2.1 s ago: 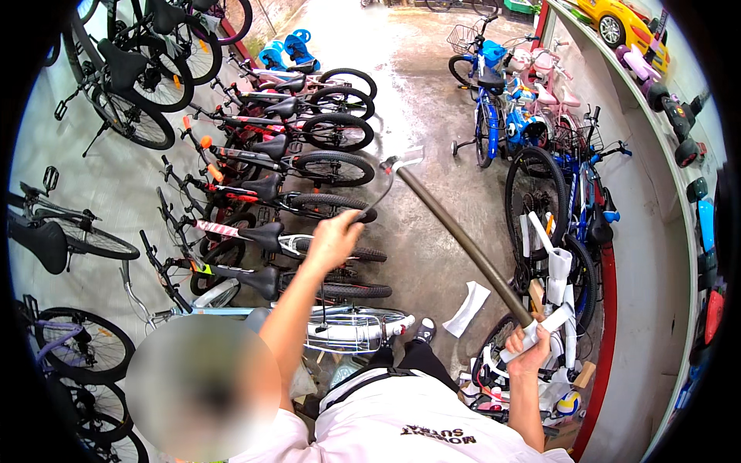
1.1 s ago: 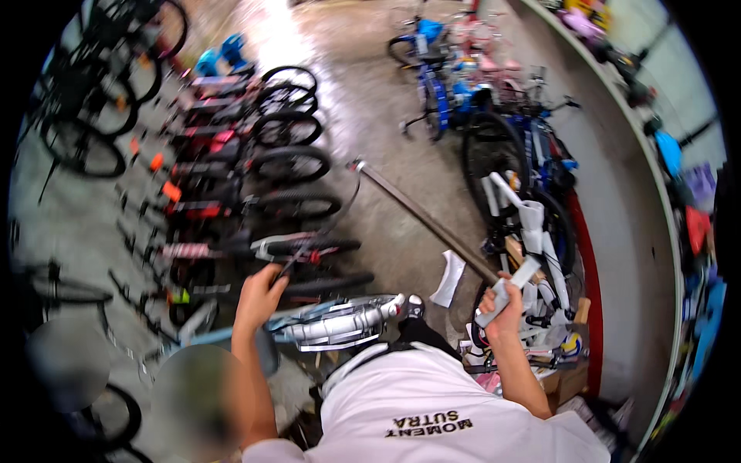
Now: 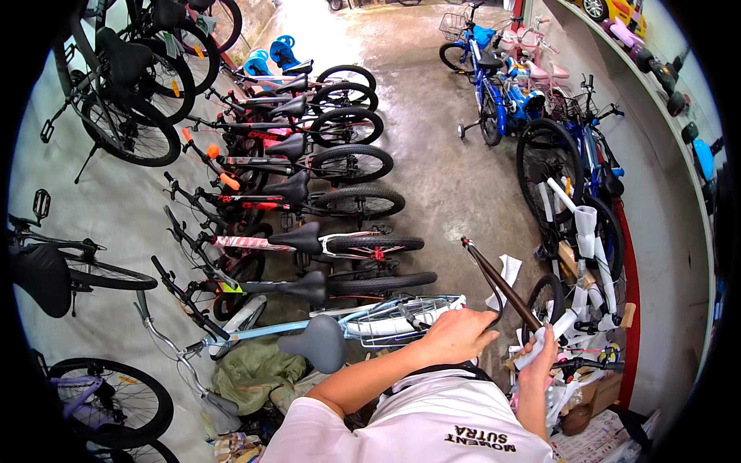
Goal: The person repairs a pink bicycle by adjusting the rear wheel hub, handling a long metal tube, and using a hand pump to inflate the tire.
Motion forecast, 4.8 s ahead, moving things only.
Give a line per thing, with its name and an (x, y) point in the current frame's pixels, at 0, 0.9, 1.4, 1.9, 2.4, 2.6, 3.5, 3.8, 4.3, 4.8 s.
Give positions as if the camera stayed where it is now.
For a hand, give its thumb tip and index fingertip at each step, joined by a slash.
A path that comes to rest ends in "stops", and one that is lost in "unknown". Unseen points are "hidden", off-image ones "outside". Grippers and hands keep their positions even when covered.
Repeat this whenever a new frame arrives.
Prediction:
bronze hand pump with white handle and black hose: (505, 287) (593, 368) outside (487, 452) (488, 418) stops
left hand: (494, 337)/(490, 320) outside outside outside/(471, 454) (462, 406)/(465, 392) (455, 399)/(456, 382) (439, 405)/(435, 399) (440, 411)/(437, 400) (464, 412)/(466, 396) (471, 418)/(476, 399)
right hand: (550, 327)/(545, 327) (579, 449)/(580, 444) outside outside (472, 424)/(483, 426) (476, 420)/(489, 423) (475, 416)/(481, 421) (472, 416)/(485, 421) (474, 423)/(484, 425) (476, 424)/(486, 420)

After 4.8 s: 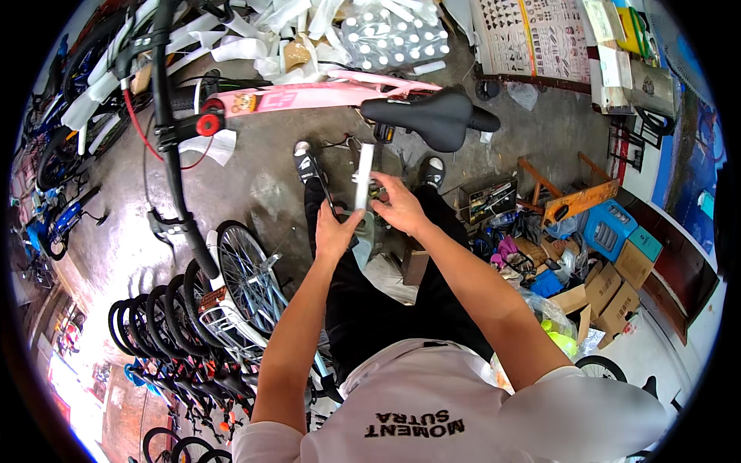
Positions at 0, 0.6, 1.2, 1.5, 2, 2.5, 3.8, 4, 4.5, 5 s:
bronze hand pump with white handle and black hose: (360, 171) (329, 162) (343, 152) (355, 170) (378, 206) (384, 205) (407, 151) (414, 156) (402, 141) (402, 141)
pink bicycle with black saddle: (318, 97) (318, 97) (318, 97) (318, 97) (318, 97) (318, 97) (318, 97) (318, 97) (318, 97) (357, 83)
left hand: (361, 214)/(332, 198) (339, 168)/(330, 178) (338, 166)/(323, 175) (357, 200)/(346, 204) (380, 252)/(371, 246) (394, 242)/(383, 238) (366, 180)/(357, 174) (388, 174)/(380, 170) (413, 190)/(405, 179) (411, 192)/(405, 182)
right hand: (373, 205)/(373, 176) (415, 201)/(411, 194) (414, 217)/(410, 211) (443, 178)/(441, 163) (487, 167)/(487, 158) (491, 207)/(487, 197) (508, 184)/(502, 175) (497, 174)/(491, 166) (503, 142)/(503, 132) (486, 116)/(502, 92)

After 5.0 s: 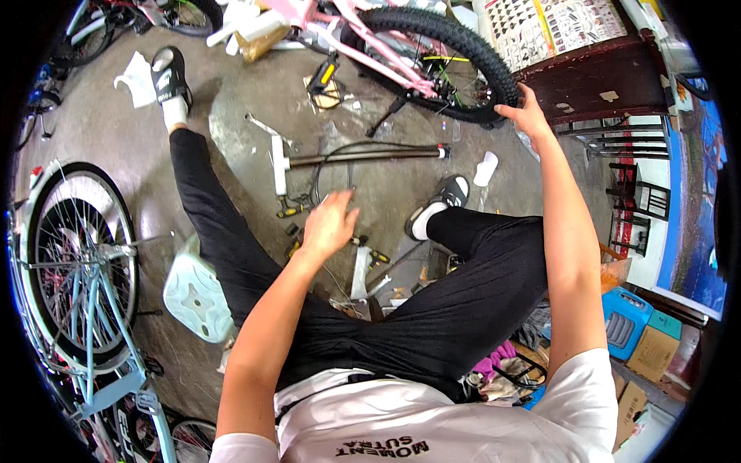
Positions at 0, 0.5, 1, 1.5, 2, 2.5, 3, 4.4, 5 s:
pink bicycle with black saddle: (318, 21) outside (326, 13) (334, 16) (347, 42) (355, 63) (455, 138) (361, 94) (376, 103)
left hand: (354, 212)/(349, 194) outside outside outside outside unknown
right hand: (496, 109)/(517, 86) (486, 107)/(506, 82) (490, 101)/(502, 77) (490, 108)/(506, 76) (483, 96)/(498, 61) (477, 113)/(488, 86) (465, 141)/(477, 106) (500, 121)/(494, 105) (495, 107)/(480, 102)

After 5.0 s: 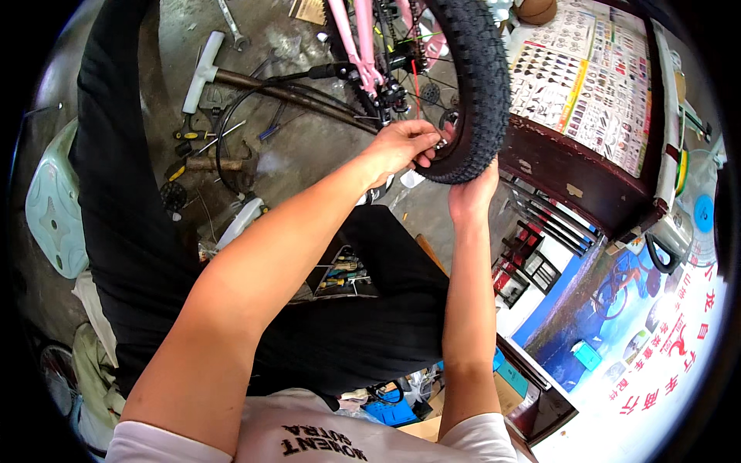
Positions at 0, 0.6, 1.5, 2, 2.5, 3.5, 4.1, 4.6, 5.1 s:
bronze hand pump with white handle and black hose: (289, 96) (289, 96) (289, 96) (290, 97) (306, 114) (289, 98) stops
pink bicycle with black saddle: (368, 49) (371, 50) (369, 49) (358, 38) outside (363, 33) stops
left hand: (437, 136)/(440, 142) (448, 132)/(445, 141) (357, 168)/(348, 164) (229, 180)/(230, 172) (301, 183)/(298, 166) (411, 131)/(415, 133) (420, 130)/(406, 118) (420, 137)/(400, 111) (421, 137)/(399, 112)
right hand: (491, 141)/(476, 123) (489, 146)/(470, 125) (492, 145)/(476, 121) (488, 142)/(474, 122) (478, 123)/(456, 111) (508, 128)/(478, 113) (511, 128)/(479, 113) (501, 135)/(496, 115) (467, 150)/(489, 140)

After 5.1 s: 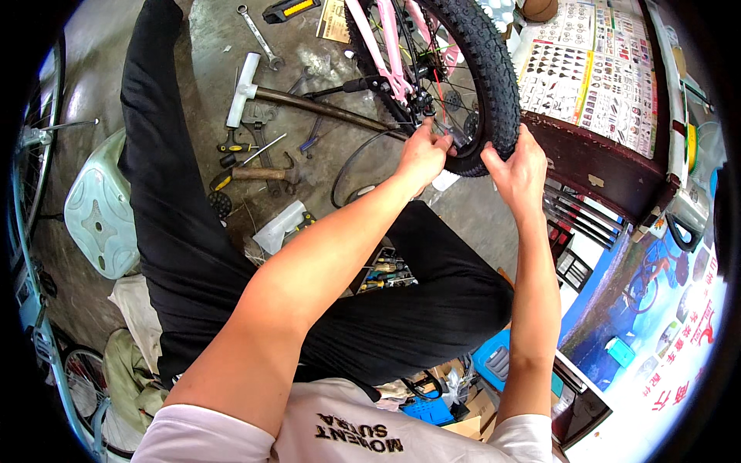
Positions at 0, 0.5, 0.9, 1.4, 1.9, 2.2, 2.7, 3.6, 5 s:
pink bicycle with black saddle: (389, 49) (389, 47) (397, 41) (387, 39) (401, 52) (403, 56) (404, 63) (407, 71) (408, 73)
left hand: (448, 139)/(426, 118) (449, 137)/(426, 118) (452, 140)/(431, 121) (449, 140)/(439, 124) (453, 137)/(445, 136) stops
right hand: (489, 147)/(507, 136) (488, 144)/(500, 128) (488, 150)/(511, 129) (465, 101)/(512, 70) (477, 168)/(495, 156) (480, 166)/(498, 167) (478, 169)/(490, 165) stops

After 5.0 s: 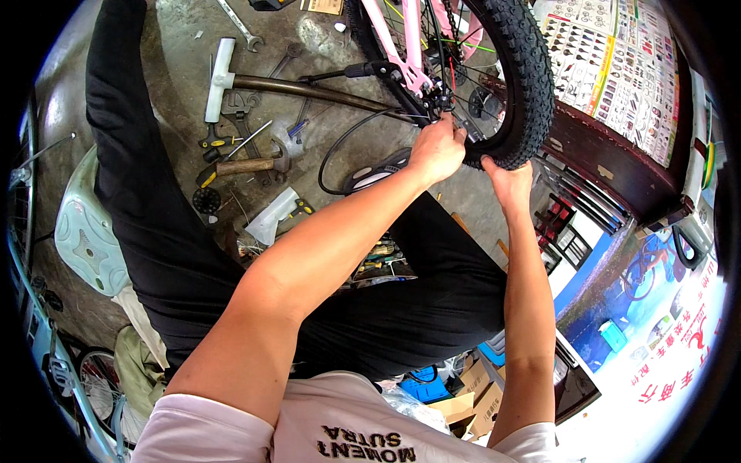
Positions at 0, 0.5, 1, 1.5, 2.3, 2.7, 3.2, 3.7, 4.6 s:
pink bicycle with black saddle: (410, 46) (408, 45) (413, 41) (412, 39) (413, 41) (415, 42) (414, 42) (424, 39) (421, 38)
right hand: (487, 159)/(496, 150) (484, 157)/(493, 148) (486, 152)/(497, 144) (487, 153)/(496, 142) stops

